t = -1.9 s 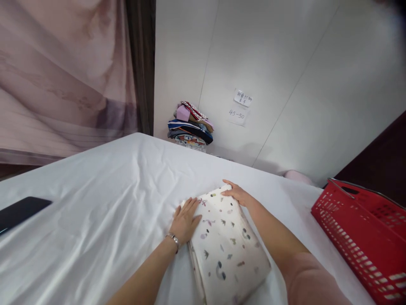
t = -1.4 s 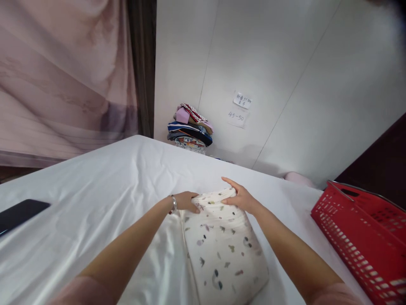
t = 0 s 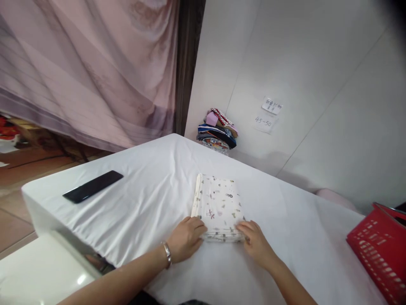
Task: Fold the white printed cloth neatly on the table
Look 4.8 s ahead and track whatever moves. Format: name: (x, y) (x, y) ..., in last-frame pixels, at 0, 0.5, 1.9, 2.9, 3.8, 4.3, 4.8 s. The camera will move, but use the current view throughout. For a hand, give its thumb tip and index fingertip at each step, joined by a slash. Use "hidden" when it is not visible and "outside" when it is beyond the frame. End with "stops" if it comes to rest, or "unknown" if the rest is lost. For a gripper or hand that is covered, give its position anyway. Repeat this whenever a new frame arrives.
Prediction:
left hand: (201, 234)/(207, 232) (203, 195)/(199, 197) (200, 177)/(199, 180) (204, 195)/(197, 200) (198, 219)/(192, 220) (199, 204)/(196, 213) (202, 202)/(198, 207)
right hand: (248, 239)/(235, 227) (216, 229)/(215, 215) (217, 231)/(214, 216) (218, 230)/(215, 216) (218, 227)/(215, 216) (196, 221)/(199, 218) (197, 220)/(199, 222)

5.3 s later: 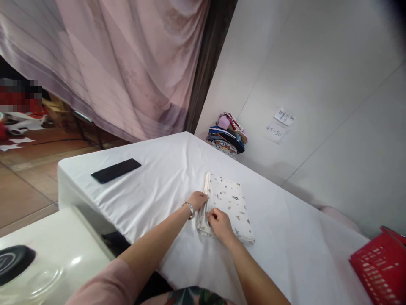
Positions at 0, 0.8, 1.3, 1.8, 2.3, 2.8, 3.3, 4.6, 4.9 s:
left hand: (208, 197)/(207, 201) (207, 191)/(207, 194) (208, 183)/(208, 184) (211, 179)/(210, 181) (209, 176)/(209, 178) (206, 175)/(207, 178) (207, 174)/(207, 174) (207, 223)/(200, 223) (206, 221)/(200, 226)
right hand: (209, 214)/(209, 221) (206, 217)/(204, 217) (204, 221)/(203, 216) (203, 222)/(201, 213) (203, 223)/(204, 209) (203, 220)/(201, 217) (205, 220)/(202, 227) (247, 222)/(249, 218) (250, 227)/(253, 219)

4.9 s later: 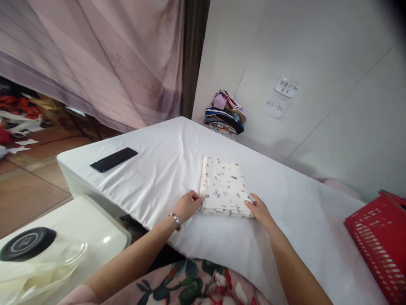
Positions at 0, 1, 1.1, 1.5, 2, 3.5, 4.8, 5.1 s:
white printed cloth: (225, 187) (224, 193) (224, 193) (224, 193) (224, 193) (227, 194) (232, 204) (229, 205)
left hand: (203, 198)/(198, 203) (216, 206)/(216, 194) (215, 208)/(216, 195) (214, 208)/(216, 194) (214, 209)/(216, 194) (204, 194)/(203, 178) (194, 213)/(208, 207) (209, 212)/(212, 211)
right hand: (246, 201)/(250, 194) (229, 196)/(231, 183) (225, 196)/(227, 184) (220, 178)/(224, 169) (209, 172)/(213, 164) (242, 177)/(251, 174) unknown

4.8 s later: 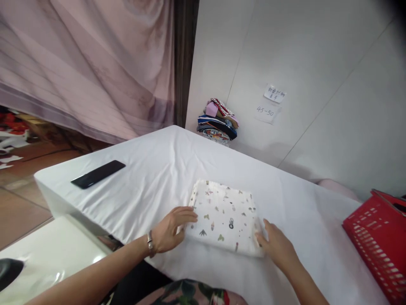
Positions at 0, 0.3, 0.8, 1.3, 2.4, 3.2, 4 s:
left hand: (183, 229)/(198, 221) (199, 226)/(203, 224) (192, 212)/(191, 204) (191, 216)/(190, 208) (190, 215)/(190, 215) (189, 214)/(188, 215) (207, 211)/(207, 200)

